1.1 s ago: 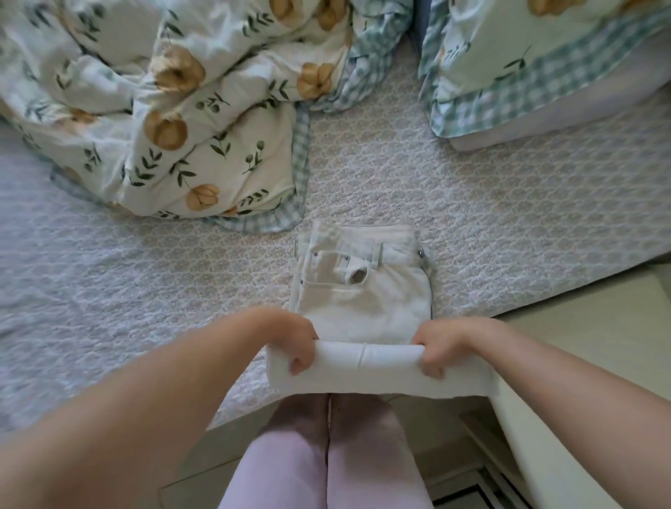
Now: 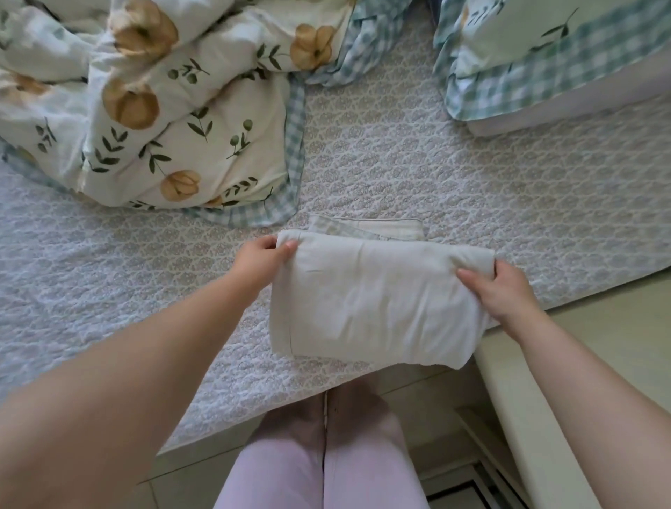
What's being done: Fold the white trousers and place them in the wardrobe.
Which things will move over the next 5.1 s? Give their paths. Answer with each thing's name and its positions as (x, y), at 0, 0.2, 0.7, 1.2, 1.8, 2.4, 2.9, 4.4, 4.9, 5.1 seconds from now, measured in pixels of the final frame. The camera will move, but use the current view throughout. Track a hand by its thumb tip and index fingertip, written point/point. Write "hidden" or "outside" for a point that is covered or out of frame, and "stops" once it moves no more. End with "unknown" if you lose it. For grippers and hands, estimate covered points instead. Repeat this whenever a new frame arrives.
white trousers: (380, 296) (370, 277) (371, 275) (374, 276) (404, 253) outside hidden hidden hidden hidden
left hand: (294, 239)/(293, 245) (281, 219)/(275, 222) (312, 234)/(296, 227) (317, 253)/(299, 256) (349, 216)/(338, 226) outside/(664, 263) unknown
right hand: (456, 269)/(463, 261) (447, 224)/(451, 221) (402, 260)/(419, 229) (424, 267)/(440, 269) (460, 259)/(450, 260) outside unknown

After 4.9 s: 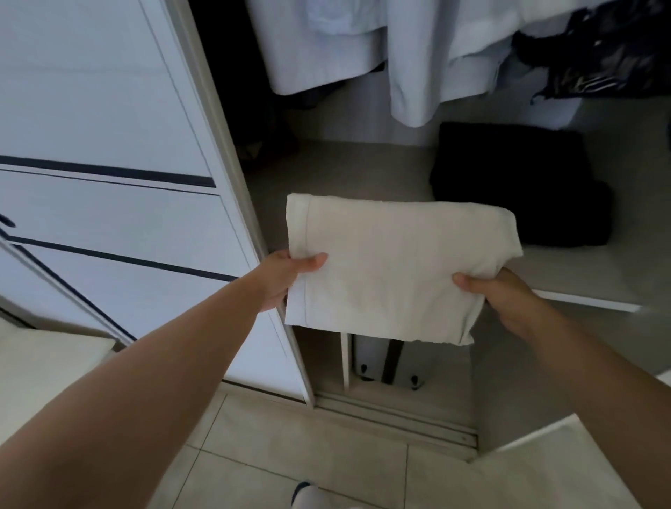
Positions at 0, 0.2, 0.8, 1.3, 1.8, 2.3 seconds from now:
white trousers: (393, 269) (395, 244) (372, 220) (370, 213) (373, 175) (380, 170)
left hand: (330, 261)/(323, 254) (333, 216)/(320, 228) (324, 191)/(295, 180) (370, 236)/(357, 218) (374, 208)/(365, 181) (383, 206)/(374, 175)
right hand: (450, 275)/(451, 261) (451, 242)/(452, 241) (419, 207)/(431, 207) (379, 258)/(381, 226) (383, 209)/(381, 181) (382, 203)/(393, 174)

